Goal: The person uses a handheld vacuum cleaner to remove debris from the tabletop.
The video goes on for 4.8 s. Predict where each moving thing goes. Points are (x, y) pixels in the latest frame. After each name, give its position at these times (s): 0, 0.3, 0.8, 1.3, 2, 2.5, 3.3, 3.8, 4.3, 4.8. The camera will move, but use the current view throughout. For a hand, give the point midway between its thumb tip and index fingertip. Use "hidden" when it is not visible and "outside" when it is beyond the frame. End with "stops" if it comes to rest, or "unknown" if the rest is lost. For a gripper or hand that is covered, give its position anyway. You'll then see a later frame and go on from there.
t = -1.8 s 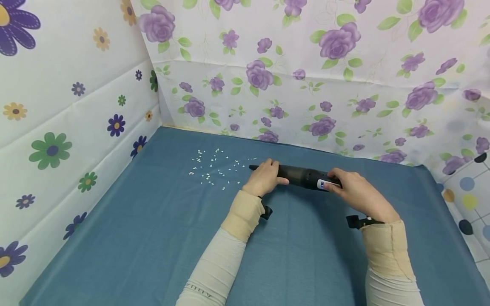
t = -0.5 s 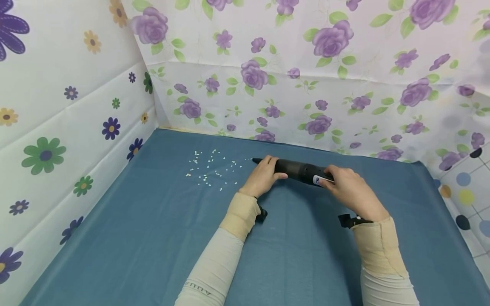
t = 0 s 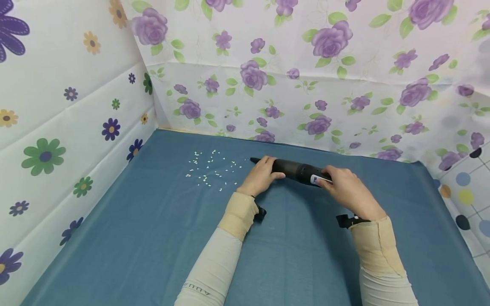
black handheld vacuum cleaner: (298, 172) (296, 173) (291, 172) (291, 176) (291, 175) (291, 174) (292, 173) (286, 174) (283, 172) (282, 172)
left hand: (278, 166) (276, 167) (271, 167) (269, 170) (269, 171) (269, 173) (270, 172) (265, 172) (263, 170) (262, 169)
right hand: (314, 178) (312, 178) (307, 179) (307, 180) (307, 180) (306, 177) (306, 177) (301, 178) (298, 177) (295, 177)

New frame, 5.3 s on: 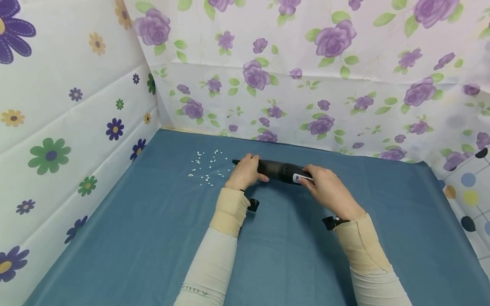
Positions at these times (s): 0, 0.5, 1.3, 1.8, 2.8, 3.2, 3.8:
black handheld vacuum cleaner: (281, 172) (280, 168) (274, 167) (272, 166) (265, 163) stops
left hand: (261, 168) (261, 165) (256, 164) (254, 164) (249, 161) stops
right hand: (295, 177) (295, 171) (288, 171) (285, 171) (277, 170) stops

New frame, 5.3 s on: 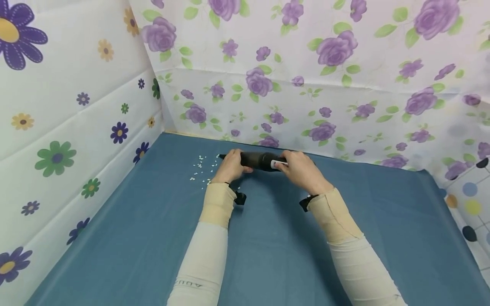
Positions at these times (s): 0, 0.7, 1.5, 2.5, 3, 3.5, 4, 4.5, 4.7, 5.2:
black handheld vacuum cleaner: (261, 161) (261, 161) (260, 161) (279, 168) (289, 172) (287, 174) (284, 176) (284, 176) (283, 175) (281, 173)
left hand: (245, 160) (244, 161) (244, 160) (259, 168) (267, 172) (266, 175) (263, 177) stops
right hand: (273, 163) (273, 164) (273, 164) (293, 171) (304, 174) (303, 175) (300, 176) (299, 176) (298, 175) (295, 173)

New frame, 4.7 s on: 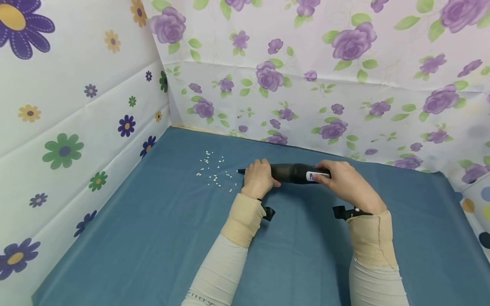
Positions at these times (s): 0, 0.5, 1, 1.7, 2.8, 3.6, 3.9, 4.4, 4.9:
black handheld vacuum cleaner: (292, 173) (290, 171) (299, 172) (306, 179) (303, 182) (298, 181) (297, 181) (296, 184) (295, 186)
left hand: (270, 174) (269, 172) (276, 172) (281, 180) (278, 183) (273, 184) (273, 187) (271, 188) (270, 191)
right hand: (308, 174) (305, 172) (315, 174) (322, 177) (321, 180) (315, 178) (316, 180) (314, 184) (313, 188)

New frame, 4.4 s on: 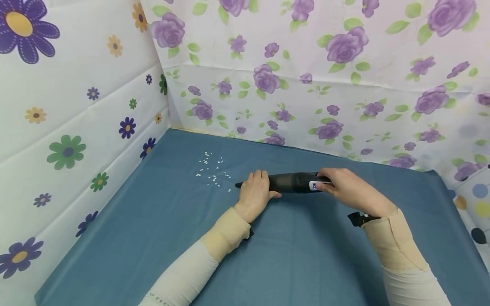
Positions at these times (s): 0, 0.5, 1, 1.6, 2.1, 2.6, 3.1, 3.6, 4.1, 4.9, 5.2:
black handheld vacuum cleaner: (293, 183) (292, 185) (289, 187) (287, 187) (280, 185) (277, 186) (282, 185) (284, 186) (285, 186) (282, 185) (280, 184)
left hand: (269, 187) (268, 190) (266, 192) (263, 191) (256, 190) (254, 189) (259, 187) (262, 186) (264, 185) (262, 184) (260, 184)
right hand: (310, 183) (309, 187) (307, 188) (304, 189) (295, 188) (293, 188) (298, 189) (300, 192) (302, 191) (299, 191) (297, 192)

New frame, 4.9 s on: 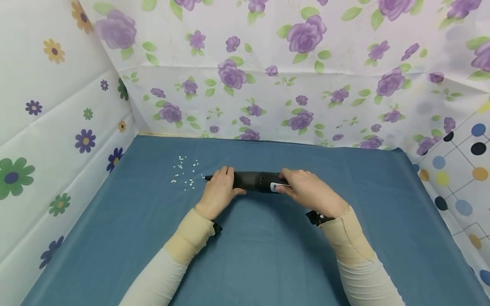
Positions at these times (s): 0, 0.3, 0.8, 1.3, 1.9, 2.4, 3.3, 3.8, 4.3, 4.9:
black handheld vacuum cleaner: (257, 181) (255, 181) (253, 181) (252, 180) (248, 180) (242, 177) (242, 176) (239, 172) stops
left hand: (238, 182) (236, 183) (234, 182) (233, 181) (229, 179) (224, 176) (225, 175) (223, 170) stops
right hand: (274, 186) (272, 187) (270, 186) (268, 187) (264, 186) (256, 183) (256, 181) (252, 178) stops

